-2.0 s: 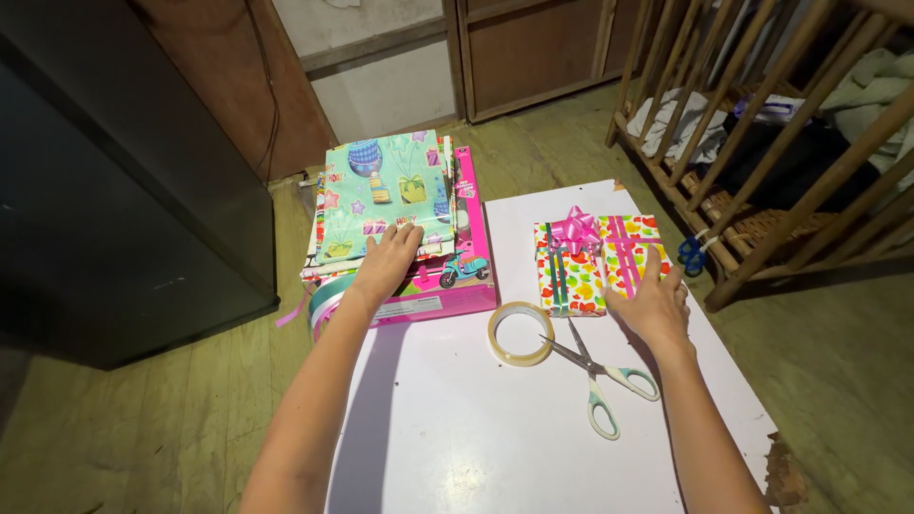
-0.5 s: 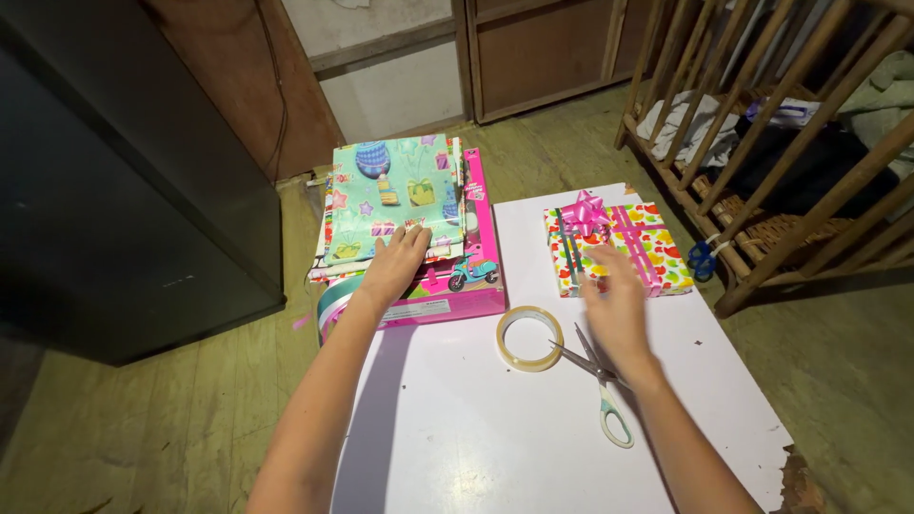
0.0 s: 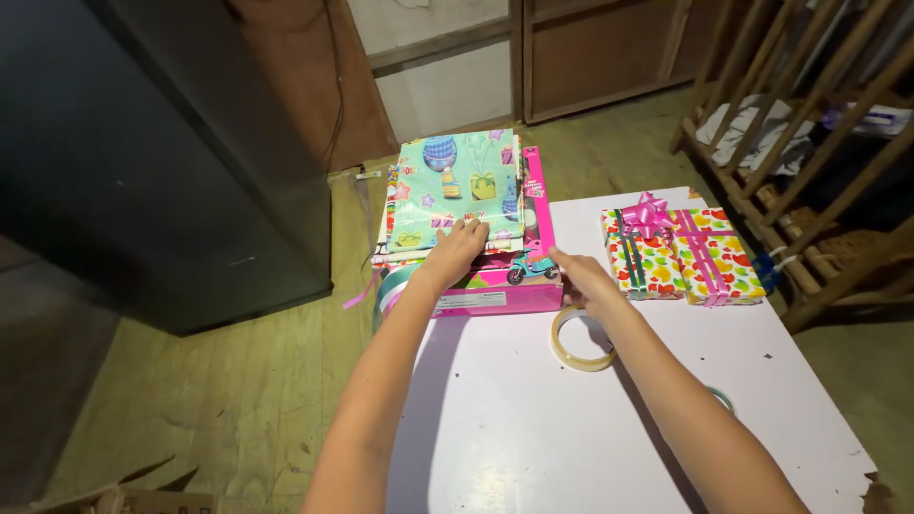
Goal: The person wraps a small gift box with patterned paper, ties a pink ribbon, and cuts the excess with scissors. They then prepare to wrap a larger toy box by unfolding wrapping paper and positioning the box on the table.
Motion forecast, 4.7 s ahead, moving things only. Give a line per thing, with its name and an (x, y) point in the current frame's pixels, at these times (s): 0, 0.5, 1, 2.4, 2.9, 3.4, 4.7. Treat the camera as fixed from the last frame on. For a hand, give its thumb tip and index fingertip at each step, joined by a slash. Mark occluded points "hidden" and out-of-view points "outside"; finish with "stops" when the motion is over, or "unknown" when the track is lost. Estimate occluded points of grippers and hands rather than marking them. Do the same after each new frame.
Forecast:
pink doll toy box: (500, 264) (495, 264) (503, 263) (576, 243) (635, 208) (628, 216) (624, 256)
mint green birthday wrapping paper: (457, 188) (454, 190) (458, 187) (424, 219) (433, 240) (420, 234) (429, 256)
stack of Christmas wrapping papers: (414, 254) (409, 253) (413, 254) (419, 272) (422, 297) (422, 292) (419, 226)
left hand: (463, 254)/(480, 233) (465, 248)/(479, 230) (474, 247)/(484, 229) (438, 270)/(450, 248) (451, 298)/(464, 276) (453, 277)/(456, 255) (467, 298)/(434, 240)
right hand: (548, 250)/(545, 268) (551, 230)/(549, 258) (567, 220)/(555, 253) (655, 204)/(648, 212) (744, 181)/(741, 170) (742, 211)/(737, 183) (739, 255)/(719, 242)

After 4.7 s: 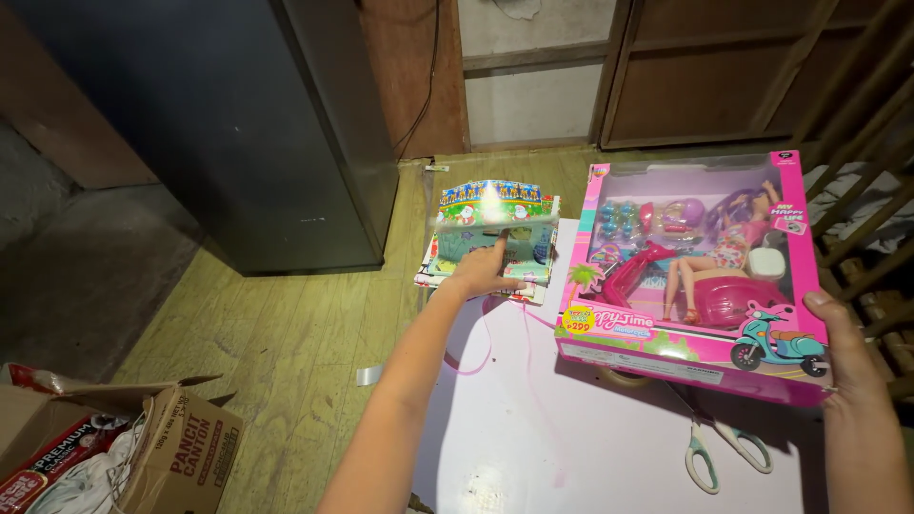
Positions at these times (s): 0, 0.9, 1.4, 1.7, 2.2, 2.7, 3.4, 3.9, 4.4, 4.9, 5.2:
pink doll toy box: (691, 271) (687, 274) (689, 278) (687, 280) (683, 276) (693, 282) (687, 288) (672, 286) (676, 288) (683, 293) (653, 274)
mint green birthday wrapping paper: (493, 243) (490, 249) (485, 238) (476, 207) (492, 240) (484, 236) (472, 223) (468, 222) (469, 222) (445, 223) (441, 218)
stack of Christmas wrapping papers: (493, 211) (490, 215) (486, 195) (486, 171) (489, 200) (534, 231) (534, 231) (534, 231) (531, 233) (506, 218) (490, 208)
left hand: (520, 288)/(500, 229) (505, 258)/(505, 249) (506, 281)/(516, 258) (495, 242)/(500, 223) (514, 286)/(511, 276) (532, 285)/(518, 252) (486, 251)/(476, 228) (470, 252)/(416, 255) (448, 256)/(439, 259) (430, 257)/(424, 251) (429, 256)/(426, 247)
right hand: (809, 296)/(789, 282) (800, 308)/(785, 289) (801, 310)/(785, 295) (806, 311)/(791, 299) (806, 306)/(790, 298) (815, 309)/(798, 296) (801, 326)/(785, 316) (780, 315)/(763, 303) (785, 320)/(767, 307) (792, 323)/(770, 314) (753, 300)/(741, 292)

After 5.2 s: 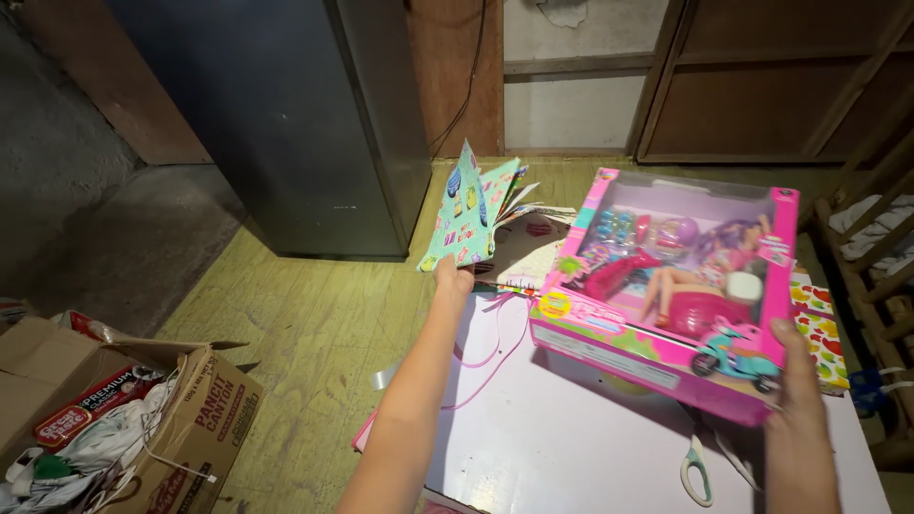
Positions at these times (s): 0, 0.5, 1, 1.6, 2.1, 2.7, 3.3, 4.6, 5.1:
pink doll toy box: (668, 286) (622, 289) (608, 305) (602, 324) (589, 332) (691, 253) stops
mint green birthday wrapping paper: (466, 214) (436, 192) (483, 113) (672, 132) (606, 162) (566, 268) (551, 260) (481, 349) (414, 332)
stack of Christmas wrapping papers: (514, 207) (487, 183) (561, 179) (692, 270) (694, 204) (666, 316) (667, 319) (581, 307) (594, 312)
left hand: (450, 250)/(449, 242) (423, 232)/(419, 223) (451, 179)/(457, 168) (584, 192)/(605, 182) (563, 212)/(579, 211) (520, 251)/(515, 219) (479, 235)/(493, 217) (450, 279)/(453, 276) (376, 285)/(407, 282)
right hand: (775, 323)/(765, 315) (709, 303)/(697, 298) (687, 316)/(675, 317) (679, 329)/(669, 324) (687, 336)/(677, 338) (712, 310)/(692, 312) (662, 300)/(668, 293) (665, 296)/(656, 291) (691, 296)/(680, 290)

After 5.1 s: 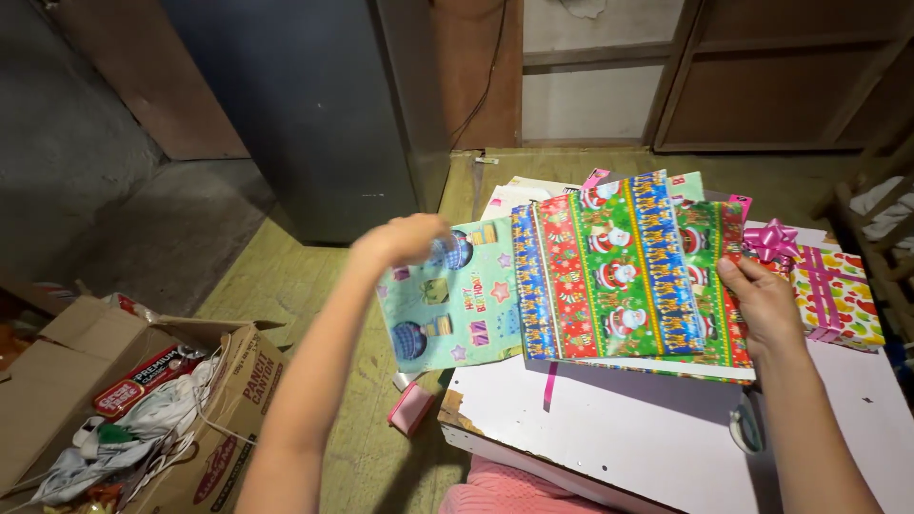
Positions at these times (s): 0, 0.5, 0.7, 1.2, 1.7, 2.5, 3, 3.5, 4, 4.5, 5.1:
pink doll toy box: (731, 207) (731, 207) (731, 207) (731, 207) (731, 207) (653, 245) (665, 218) (615, 231) (710, 204) (854, 253) (909, 328)
mint green birthday wrapping paper: (457, 297) (482, 306) (592, 338) (599, 312) (615, 394) (628, 402) (614, 404) (598, 391) (596, 412) (646, 462) (503, 273)
stack of Christmas wrapping papers: (628, 278) (619, 284) (596, 240) (487, 187) (502, 141) (518, 214) (521, 217) (513, 218) (548, 222) stops
left hand: (423, 253)/(450, 251) (538, 262)/(540, 249) (516, 244)/(515, 230) (446, 190)/(435, 175) (469, 167)/(455, 155) (499, 235)/(483, 228) (512, 241)/(498, 231) (518, 258)/(511, 269) (591, 331)/(604, 305) (640, 408)/(648, 386) (471, 213)/(475, 208)
right hand: (724, 262)/(711, 258) (711, 282)/(703, 266) (690, 306)/(689, 274) (708, 315)/(698, 285) (765, 356)/(762, 324) (734, 281)/(748, 288) (750, 261)/(741, 259) (690, 242)/(679, 246) (794, 254)/(781, 248) outside outside

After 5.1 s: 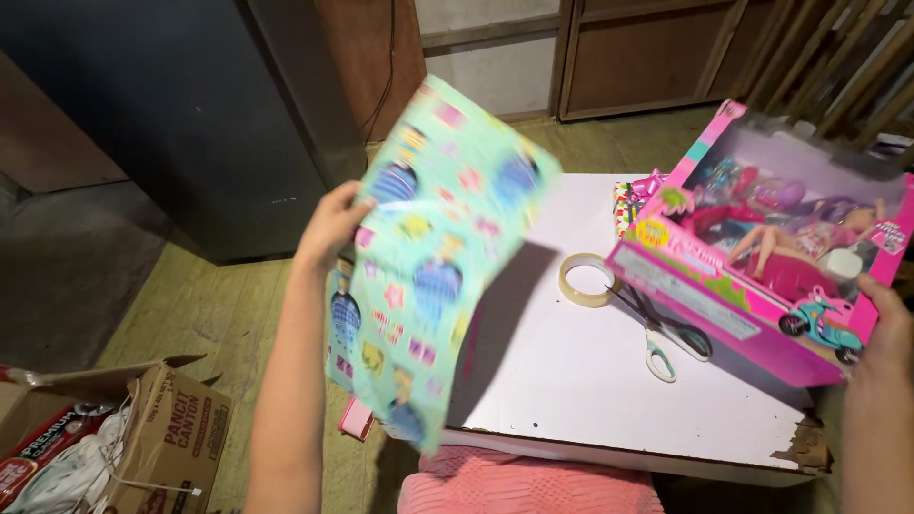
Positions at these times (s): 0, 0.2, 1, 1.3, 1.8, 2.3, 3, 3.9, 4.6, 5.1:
pink doll toy box: (771, 243) (733, 269) (695, 242) stops
mint green birthday wrapping paper: (421, 257) (404, 242) (400, 277) (367, 286) (374, 303) (370, 300) (512, 308) (594, 246) (597, 314) (591, 294)
roll of clear tape: (587, 278) (587, 278) hidden hidden (452, 190) stops
pink ribbon: (473, 298) (473, 298) (473, 298) (473, 298) (473, 298) (482, 308) hidden (475, 302) (472, 311) (449, 313)
left hand: (376, 202)/(381, 195) (341, 193)/(349, 191) (354, 233)/(364, 231) (328, 253)/(337, 250) (323, 272)/(332, 270) (314, 268)/(325, 265) (463, 232)/(461, 220) (430, 226)/(439, 222) (493, 253)/(449, 234) (474, 268)/(471, 261)
right hand: (863, 282)/(853, 275) (834, 297)/(827, 296) (557, 276)/(562, 267) (537, 245)/(534, 218) (478, 219)/(462, 202) (496, 279)/(491, 274) (731, 226)/(736, 213) (634, 226)/(646, 206) (512, 222)/(509, 207) (481, 248)/(475, 224)

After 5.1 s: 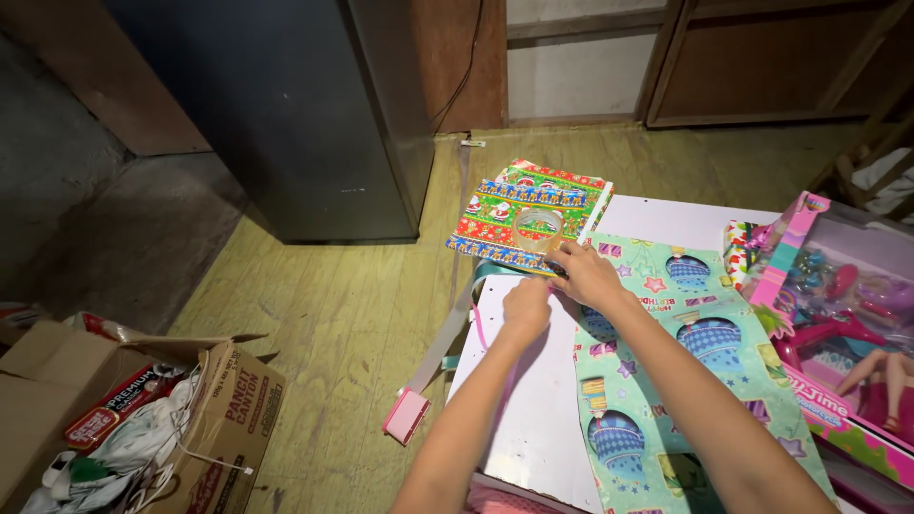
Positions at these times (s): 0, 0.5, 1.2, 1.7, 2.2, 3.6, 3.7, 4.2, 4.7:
mint green birthday wrapping paper: (685, 378) (685, 378) (685, 378) (685, 378) (685, 378) (678, 398) (673, 394) (690, 398) (690, 401)
stack of Christmas wrapping papers: (531, 217) (528, 219) (529, 216) (534, 210) (526, 214) (510, 230) (510, 230) (519, 228) (518, 225)
pink ribbon: (507, 350) (484, 302) (516, 295) (504, 277) hidden hidden hidden hidden hidden
left hand: (539, 302)/(537, 294) (480, 285)/(475, 273) (525, 317)/(504, 277) (513, 286)/(513, 282) (557, 262)/(557, 239) (595, 325)/(569, 307) (606, 329)/(582, 295) (545, 290)/(553, 246) (531, 272)/(551, 243)
right hand: (553, 286)/(549, 258) (550, 286)/(551, 264) (554, 278)/(554, 264) (558, 265)/(554, 252) (564, 272)/(555, 263) (744, 290)/(756, 284) (753, 312)/(777, 320) (733, 345)/(739, 336) (746, 373)/(743, 359)

